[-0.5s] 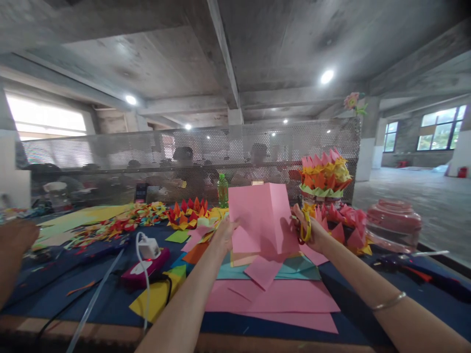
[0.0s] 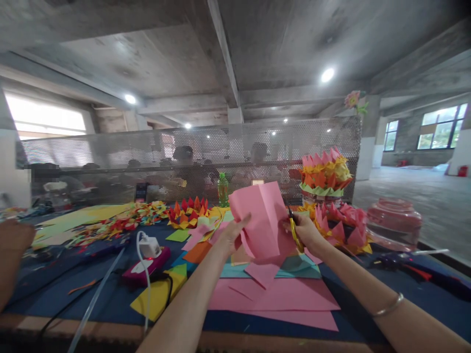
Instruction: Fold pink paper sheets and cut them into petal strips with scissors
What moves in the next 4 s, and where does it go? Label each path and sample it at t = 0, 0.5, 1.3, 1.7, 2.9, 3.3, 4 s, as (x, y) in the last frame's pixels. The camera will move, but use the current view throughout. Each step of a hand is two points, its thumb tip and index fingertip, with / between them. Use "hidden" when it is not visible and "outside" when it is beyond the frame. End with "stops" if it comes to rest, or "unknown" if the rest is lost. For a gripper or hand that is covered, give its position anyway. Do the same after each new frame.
pink paper sheet: (261, 222) (262, 224) (263, 222) (264, 223) hidden (229, 204) (237, 209)
yellow-handled scissors: (294, 227) (293, 227) (293, 228) (294, 228) (279, 234) (280, 241) (280, 240)
left hand: (253, 215)/(256, 217) (256, 222)/(254, 221) (252, 220)/(250, 221) (262, 233)/(258, 228) unknown
right hand: (279, 224)/(283, 222) (278, 224)/(281, 222) (278, 220)/(283, 220) (280, 220)/(284, 220) (269, 236)/(271, 238) (270, 237)/(267, 247) (270, 238)/(264, 244)

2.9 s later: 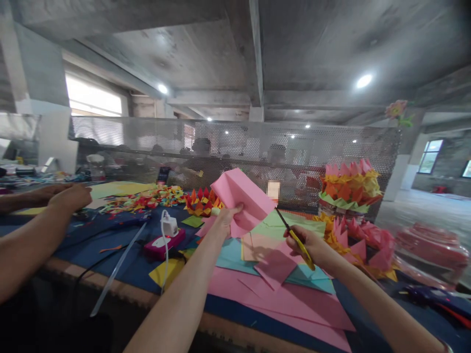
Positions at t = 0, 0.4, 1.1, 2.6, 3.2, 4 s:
pink paper sheet: hidden (246, 200) (254, 205) (254, 205) (255, 206) (258, 206)
yellow-handled scissors: (295, 238) (297, 246) (296, 245) (296, 250) (296, 250) hidden
right hand: (286, 238)/(286, 241) (287, 240)/(281, 249) (287, 240)/(278, 245) (288, 237)/(280, 252) (283, 239)/(281, 252) unknown

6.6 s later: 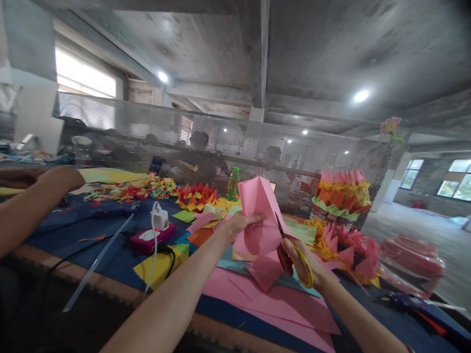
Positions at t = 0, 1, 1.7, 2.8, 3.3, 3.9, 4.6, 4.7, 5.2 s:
pink paper sheet: (261, 214) (262, 214) (263, 216) (262, 216) (262, 217) (258, 211) (265, 221) (266, 221) (265, 226)
left hand: (265, 216)/(264, 215) (266, 219)/(265, 217) (269, 220)/(268, 218) (270, 221)/(269, 218) (269, 221)/(268, 219) (258, 206)/(257, 205) (261, 209)/(260, 215) (265, 212)/(262, 216) (268, 215)/(269, 220)

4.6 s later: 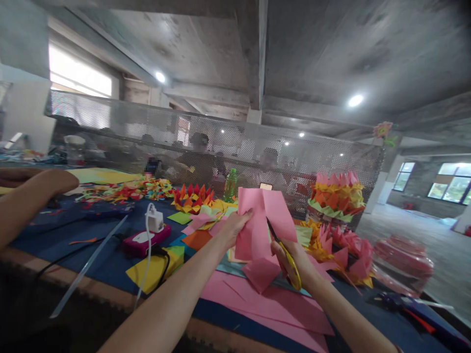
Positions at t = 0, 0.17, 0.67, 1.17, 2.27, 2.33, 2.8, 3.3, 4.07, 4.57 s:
pink paper sheet: (261, 223) (262, 223) (261, 228) (265, 235) (264, 236) (264, 236) (262, 235) (265, 240) (268, 241) hidden
left hand: (257, 210)/(256, 216) (260, 213)/(258, 218) (263, 217)/(265, 221) (269, 221)/(270, 227) (272, 222)/(272, 226) (272, 222)/(271, 227) (271, 222)/(270, 227) (274, 225)/(278, 231) (273, 228)/(275, 232) unknown
right hand: (272, 243)/(278, 262) (272, 243)/(276, 262) (272, 243)/(278, 260) (275, 240)/(278, 255) (275, 239)/(280, 256) (274, 239)/(280, 255) (275, 238)/(281, 256) (277, 238)/(283, 254) (277, 236)/(282, 252) (278, 235)/(287, 252)

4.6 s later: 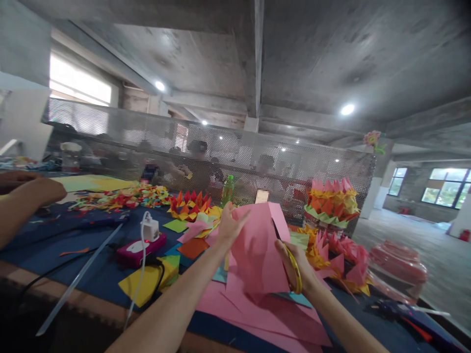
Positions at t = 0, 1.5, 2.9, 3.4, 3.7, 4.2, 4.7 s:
pink paper sheet: hidden (253, 282) (253, 285) (253, 288) (251, 288) (253, 293) (252, 295)
yellow-handled scissors: (288, 261) (283, 268) stops
right hand: (275, 243)/(284, 260) (269, 253)/(281, 270) stops

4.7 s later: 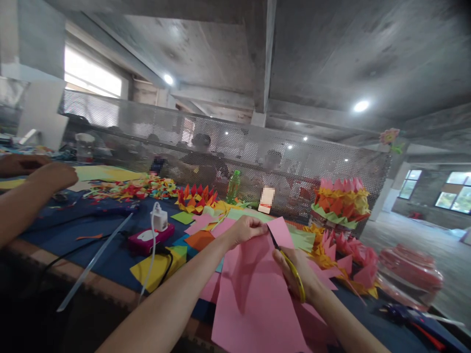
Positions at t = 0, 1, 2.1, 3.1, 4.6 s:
pink paper sheet: (257, 289) (250, 296) (252, 216) (273, 236) hidden
yellow-handled scissors: (287, 264) hidden (306, 256) (316, 281) hidden
pink paper strip: hidden (298, 285) (298, 285) (298, 285) (290, 278)
left hand: (272, 229)/(265, 237) (276, 240)/(275, 244) (235, 206)/(232, 208) (256, 217)/(253, 217) unknown

